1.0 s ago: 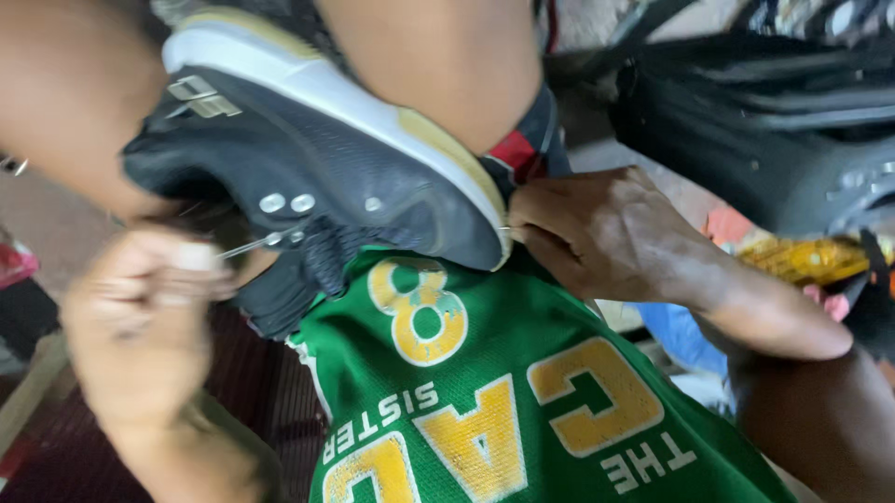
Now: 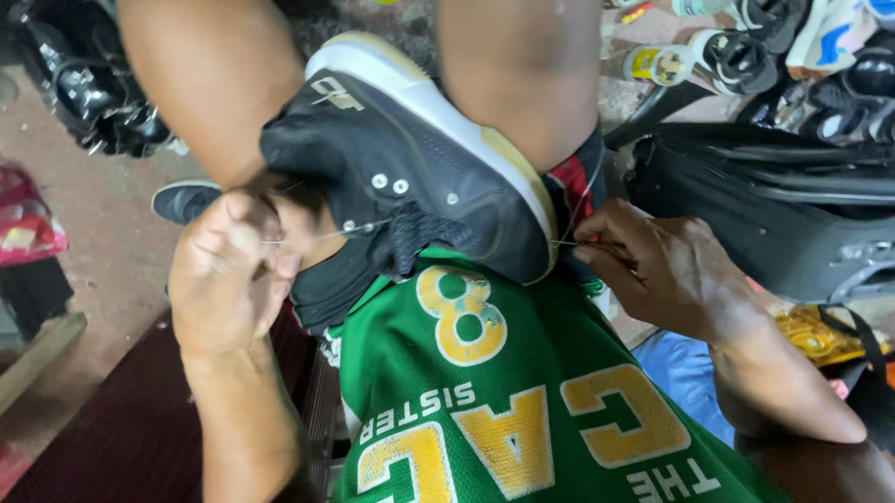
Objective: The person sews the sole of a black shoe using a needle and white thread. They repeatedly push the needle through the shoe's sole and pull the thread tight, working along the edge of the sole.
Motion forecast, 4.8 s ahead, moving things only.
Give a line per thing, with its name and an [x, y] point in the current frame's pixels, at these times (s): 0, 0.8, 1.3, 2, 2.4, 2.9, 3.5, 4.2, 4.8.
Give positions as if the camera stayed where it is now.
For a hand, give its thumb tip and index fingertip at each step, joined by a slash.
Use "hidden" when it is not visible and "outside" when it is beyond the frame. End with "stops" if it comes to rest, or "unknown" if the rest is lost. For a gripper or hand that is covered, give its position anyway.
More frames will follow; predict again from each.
black sneaker with white sole: [413, 161] [395, 175] [372, 187] [379, 179] [385, 182] [410, 177] [464, 170] [446, 165] [435, 167]
sewing awl needle: [576, 243] [582, 254] hidden hidden [586, 241] [640, 226] [659, 242] [689, 254] hidden
white thread: [329, 235] [590, 210] [554, 198] [572, 188] [576, 203] [593, 207] [611, 202] [603, 261] hidden
left hand: [277, 225]/[284, 246] [423, 236]/[434, 196] [401, 226]/[405, 194] [396, 231]/[404, 206] [393, 246]/[402, 223] [364, 243]/[364, 215] [602, 251]/[615, 234] [581, 278]/[628, 191] [604, 306]/[600, 157]
right hand: [582, 254]/[595, 237] [601, 270]/[596, 255] [578, 279]/[582, 262] [573, 261]/[569, 239] [574, 258]/[624, 238] [624, 244]/[703, 224] [612, 271]/[672, 239] [631, 268]/[636, 259] unknown

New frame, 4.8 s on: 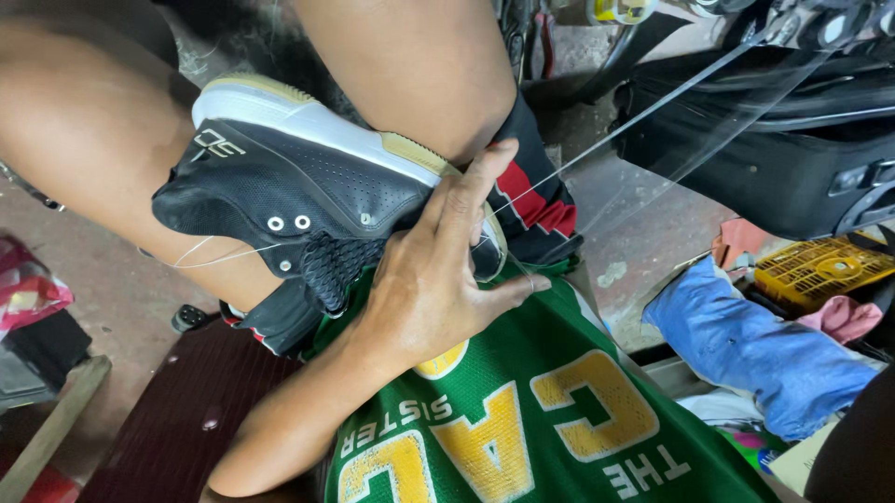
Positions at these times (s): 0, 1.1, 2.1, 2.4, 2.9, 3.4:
sewing awl needle: hidden [601, 232] [524, 220] [526, 223] [522, 227] [514, 235]
white thread: hidden [539, 231] [264, 273] [252, 252] [213, 248] [189, 253]
left hand: [541, 290]/[497, 138] [262, 253]/[269, 242] [287, 274]/[227, 254] [153, 291]/[125, 337] [96, 286]/[99, 273] [333, 242]/[323, 199]

